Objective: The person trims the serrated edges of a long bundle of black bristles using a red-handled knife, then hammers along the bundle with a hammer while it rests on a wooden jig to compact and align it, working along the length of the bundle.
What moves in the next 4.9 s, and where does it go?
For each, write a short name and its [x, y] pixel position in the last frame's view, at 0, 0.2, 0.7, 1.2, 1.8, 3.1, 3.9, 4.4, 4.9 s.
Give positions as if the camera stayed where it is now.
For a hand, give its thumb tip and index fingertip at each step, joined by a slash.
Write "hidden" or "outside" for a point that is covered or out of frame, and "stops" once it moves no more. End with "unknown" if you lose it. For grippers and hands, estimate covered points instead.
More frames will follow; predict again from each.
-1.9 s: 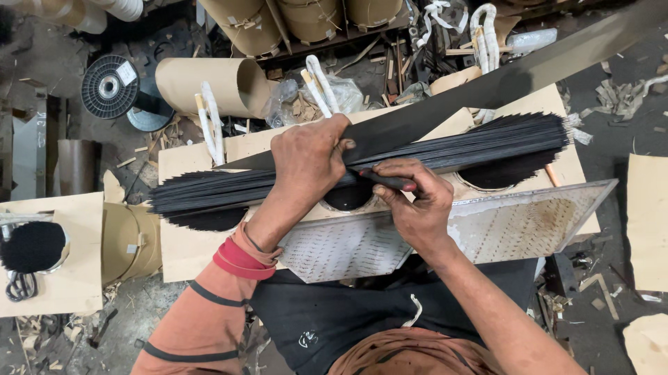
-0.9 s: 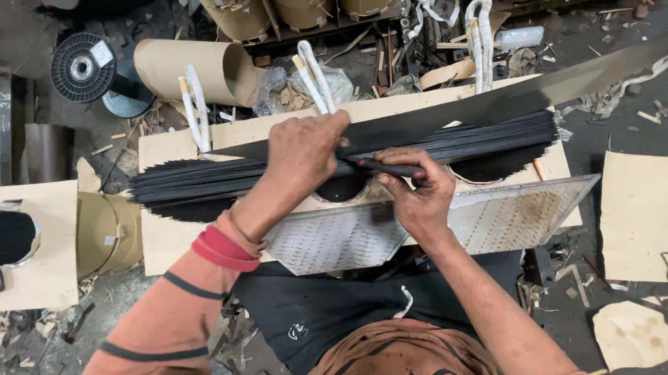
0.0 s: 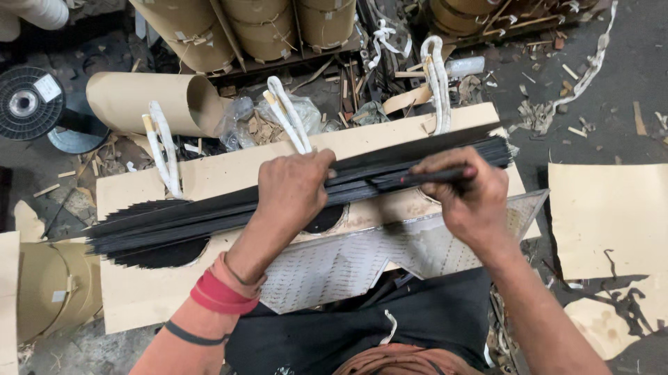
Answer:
red-handled knife: [436, 176] [448, 184] [411, 213] [396, 221] [413, 222] [352, 171] [360, 168] [354, 148] [335, 162]
dark notched metal sheet: [360, 161] [364, 150] [342, 182] [328, 185] [349, 190] hidden hidden hidden hidden
left hand: [324, 173]/[327, 167] [323, 155]/[325, 151] [312, 191]/[314, 188] [300, 191]/[302, 187] [332, 194]/[334, 188] [253, 221]/[260, 201] [269, 177]/[258, 185] [253, 174]/[248, 175] [228, 171]/[220, 180]
right hand: [424, 181]/[436, 169] [430, 180]/[447, 169] [396, 217]/[408, 209] [387, 216]/[397, 213] [398, 223]/[412, 210] [358, 179]/[365, 168] [366, 175]/[370, 165] [358, 159]/[365, 148] [338, 170]/[348, 163]

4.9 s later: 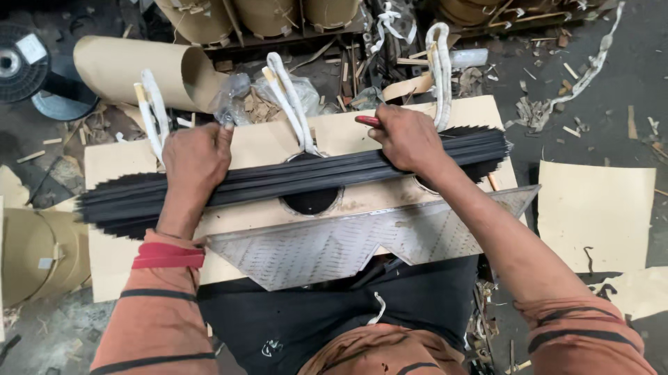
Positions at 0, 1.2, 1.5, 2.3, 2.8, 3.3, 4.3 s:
red-handled knife: [367, 121] [401, 232] [436, 291] [396, 219] [351, 138] [308, 123] [342, 190]
rust-speckled notched metal sheet: [376, 229] [384, 215] [344, 314] [433, 223] [82, 233] [91, 231] [376, 74]
left hand: [231, 126]/[220, 139] [361, 265]/[361, 220] [395, 326]/[399, 305] [299, 323]/[286, 330] [160, 343]/[146, 328] [181, 350]/[162, 337] [319, 119]/[305, 103]
right hand: [370, 132]/[383, 123] [414, 256]/[402, 206] [459, 294]/[442, 264] unknown

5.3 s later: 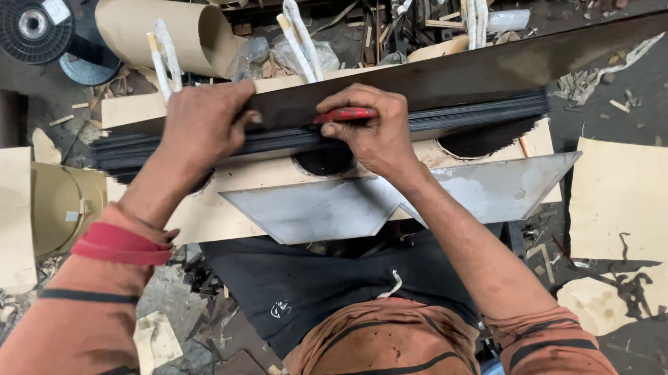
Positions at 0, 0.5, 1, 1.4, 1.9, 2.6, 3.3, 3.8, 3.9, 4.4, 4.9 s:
red-handled knife: [344, 115] [446, 112] [454, 159] [455, 160] [458, 155] [558, 142] [462, 91] [421, 70] [420, 73] [412, 76] [464, 62]
rust-speckled notched metal sheet: [386, 83] [390, 92] [407, 100] [407, 98] [407, 97] [407, 108] hidden hidden hidden hidden hidden
left hand: [260, 115]/[244, 105] [361, 107]/[358, 83] [355, 104]/[362, 91] [356, 103]/[361, 88] [360, 105]/[365, 92] [369, 123]/[374, 109] [252, 158]/[271, 125] [253, 162]/[272, 141] [249, 170]/[264, 148] [252, 140]/[254, 121] [245, 127]/[245, 122]
right hand: [322, 132]/[322, 110] [417, 125]/[419, 99] [429, 162]/[435, 140] [428, 160]/[436, 138] [428, 158]/[438, 134] [484, 139]/[508, 102] [435, 72]/[439, 61] [428, 75]/[432, 67] [427, 76]/[429, 69] [417, 81]/[422, 70] [467, 56]/[468, 46]

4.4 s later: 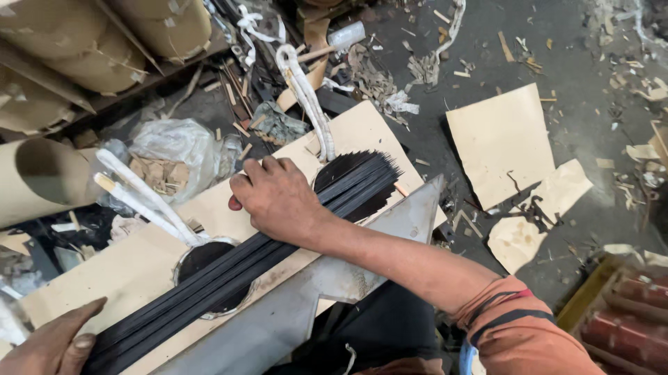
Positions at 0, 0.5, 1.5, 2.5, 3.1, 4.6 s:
red-handled knife: [236, 203] [272, 181] [336, 285] [350, 279] [356, 269] [357, 331]
gray notched metal sheet: [318, 279] [318, 279] [318, 279] [316, 257] [323, 252] [180, 240]
left hand: [108, 312]/[106, 282] [89, 306]/[92, 290] [233, 341]/[228, 325] [316, 316]/[301, 292] [316, 313]/[302, 278] outside
right hand: [243, 204]/[243, 193] [273, 174]/[268, 169] [314, 253]/[317, 253] [358, 291]/[335, 248] [359, 294]/[335, 250] [311, 341]/[310, 307]

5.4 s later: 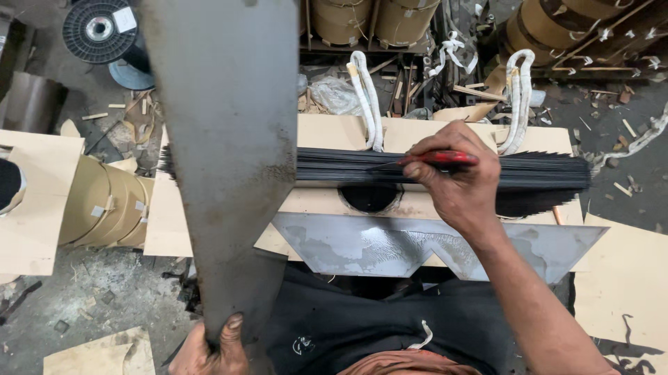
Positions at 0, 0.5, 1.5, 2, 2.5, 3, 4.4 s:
red-handled knife: [438, 159] [455, 158] [410, 207] [411, 208] [411, 202] [465, 170] [587, 222]
gray notched metal sheet: [224, 135] [282, 139] [441, 136] [458, 149] [444, 163] [405, 165] [426, 173]
left hand: [237, 315]/[218, 315] [245, 316]/[229, 312] [378, 148]/[366, 141] [428, 152]/[421, 136] [385, 162]/[381, 148] [331, 179]/[325, 158] [390, 186]/[394, 177]
right hand: [405, 169]/[422, 151] [412, 166]/[429, 149] [384, 207]/[393, 189] [381, 205]/[391, 189] [379, 201]/[390, 186] [439, 176]/[453, 166] [521, 201]/[550, 187]

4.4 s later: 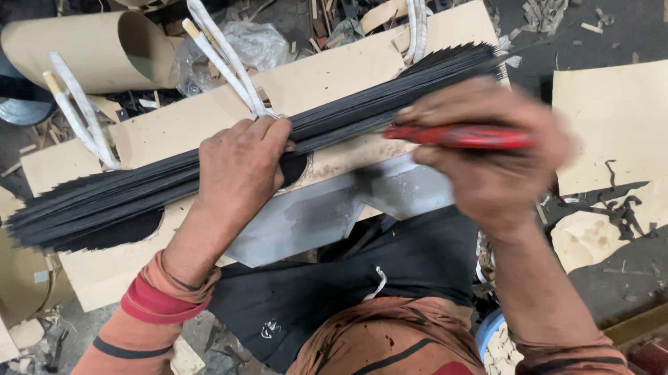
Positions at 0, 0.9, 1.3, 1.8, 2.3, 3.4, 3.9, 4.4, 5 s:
red-handled knife: [459, 136] [345, 57] [351, 65] [361, 75] [359, 59] [393, 202] [397, 195] [353, 172] [251, 120]
gray notched metal sheet: [360, 187] [360, 187] [360, 187] [360, 187] [360, 187] [362, 175] [365, 176] [390, 196] outside
left hand: [282, 148]/[279, 138] [277, 159]/[272, 158] [218, 143]/[218, 114] [198, 152]/[188, 130] [175, 117]/[169, 105] [356, 225]/[344, 179] [364, 234]/[338, 175] [316, 275]/[298, 269] [172, 369]/[152, 370]
right hand: [388, 133]/[407, 110] [355, 61]/[358, 49] [363, 71]/[362, 61] [374, 73]/[365, 59] [365, 49]/[361, 38] [394, 209]/[388, 155] [405, 208]/[399, 144] [468, 187]/[451, 142] [228, 156]/[227, 126]

